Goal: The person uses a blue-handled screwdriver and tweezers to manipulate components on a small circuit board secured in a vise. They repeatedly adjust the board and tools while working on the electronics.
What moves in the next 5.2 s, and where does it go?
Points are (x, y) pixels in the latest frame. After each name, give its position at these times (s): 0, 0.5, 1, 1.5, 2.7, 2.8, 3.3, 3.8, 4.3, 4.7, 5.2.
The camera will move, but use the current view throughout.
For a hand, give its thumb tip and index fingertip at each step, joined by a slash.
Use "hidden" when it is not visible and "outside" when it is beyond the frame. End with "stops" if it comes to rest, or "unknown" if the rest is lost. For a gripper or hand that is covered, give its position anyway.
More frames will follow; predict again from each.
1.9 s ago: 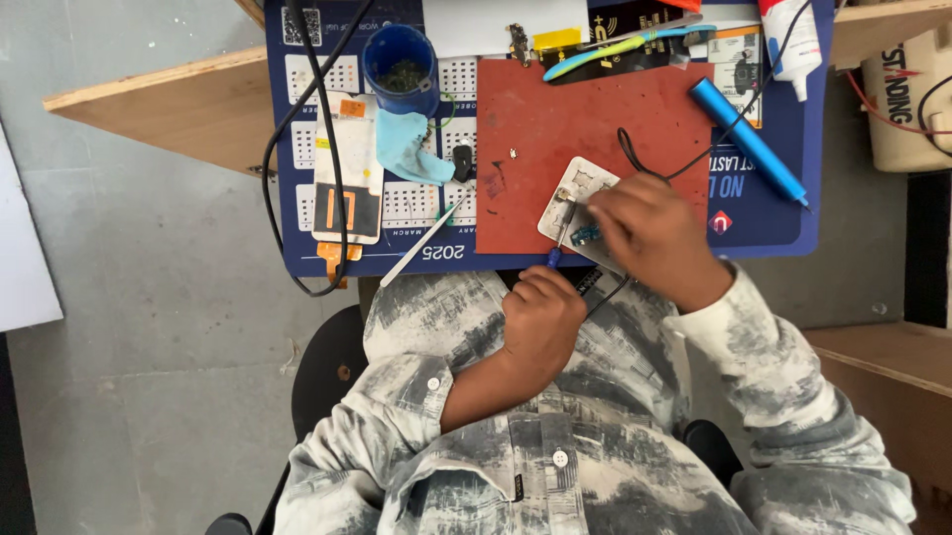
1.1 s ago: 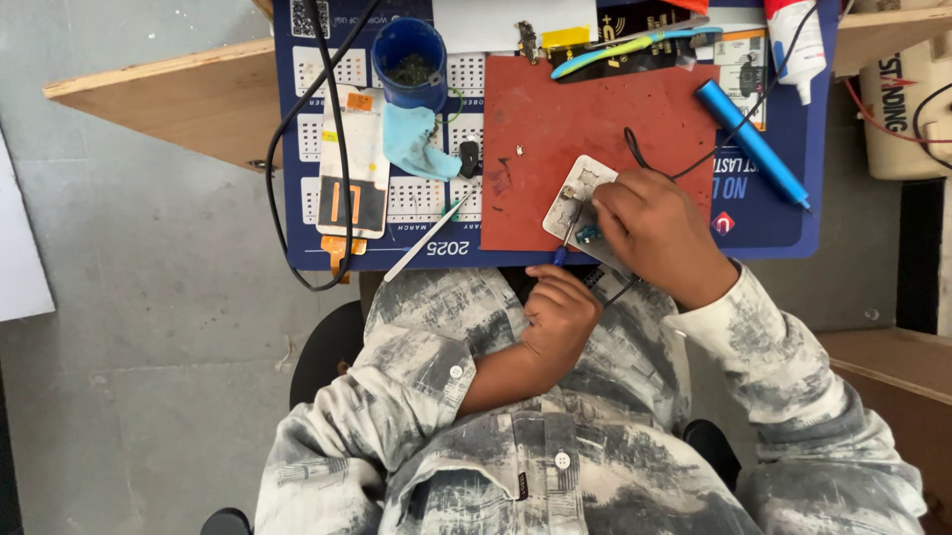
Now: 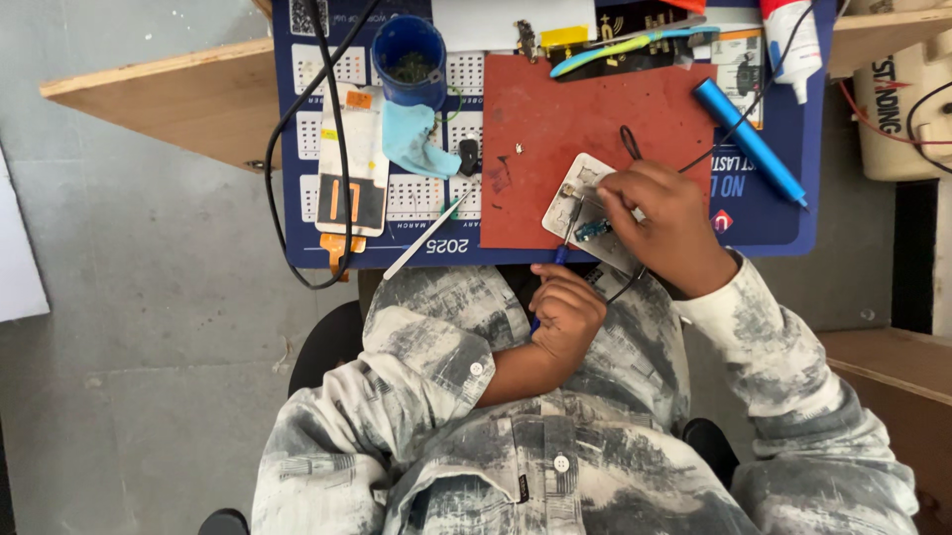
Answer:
blue-handled corded soldering iron: (559, 262) (560, 261) (560, 260) (558, 259) (674, 300) (719, 281) (728, 275) (715, 226) (531, 167) (527, 140) (524, 172)
silver metal tweezers: (425, 236) (425, 236) (425, 236) (425, 236) (425, 236) (425, 236) (425, 236) (425, 236) (456, 256) (481, 272) (515, 294)
left hand: (539, 273)/(529, 269) (538, 272)/(528, 267) (537, 272)/(527, 267) (548, 279)/(538, 271) (660, 321)/(650, 345) (649, 342)/(632, 349) (414, 271)/(385, 247) (472, 261)/(451, 243) (544, 174)/(553, 152) (526, 148)/(535, 133) (524, 180)/(528, 163)
right hand: (605, 197)/(607, 188) (604, 194)/(607, 188) (606, 199)/(610, 192) (681, 102)/(677, 70) (715, 314)/(695, 263) (760, 302)/(722, 260) (700, 266)/(734, 274) (697, 230)/(676, 229) (580, 205)/(591, 197) (444, 279)/(441, 234) (521, 338)/(526, 312)

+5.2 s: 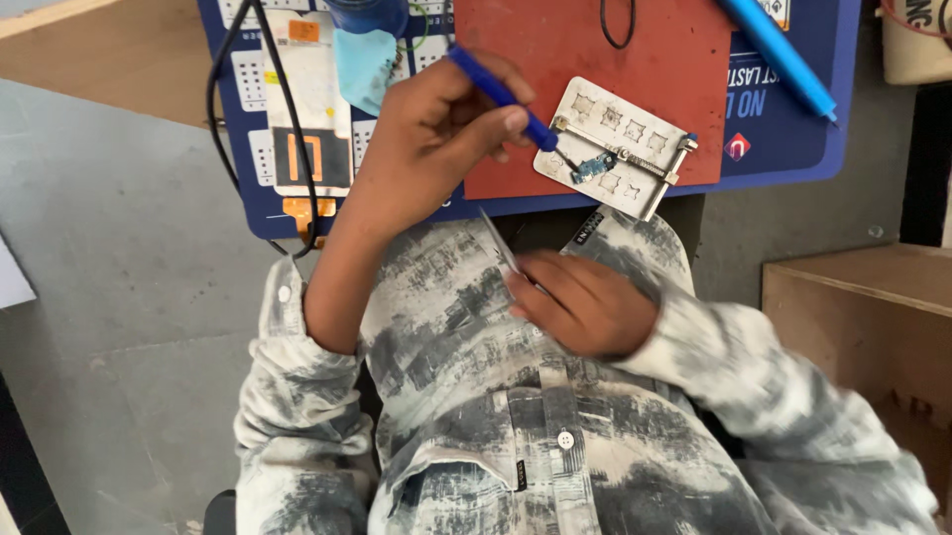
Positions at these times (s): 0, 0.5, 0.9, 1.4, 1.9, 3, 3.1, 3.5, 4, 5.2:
blue-handled corded soldering iron: (512, 107) (480, 158) (500, 164) stops
silver metal tweezers: (509, 259) (650, 250) (641, 246) (639, 245) (635, 242) (610, 237) (610, 236) (605, 237) (615, 233) (620, 234)
left hand: (513, 118)/(517, 94) (487, 166)/(476, 145) (505, 174)/(496, 153) (503, 172)/(493, 150) (504, 168)/(495, 148) (500, 158)/(490, 148) stops
right hand: (518, 304)/(522, 275) (631, 245)/(665, 253) (625, 244)/(659, 248) (619, 242)/(652, 246) (618, 242)/(649, 244) (604, 240)/(625, 252) (605, 240)/(623, 251) (604, 238)/(618, 254) (609, 236)/(632, 257) (609, 237)/(633, 256)

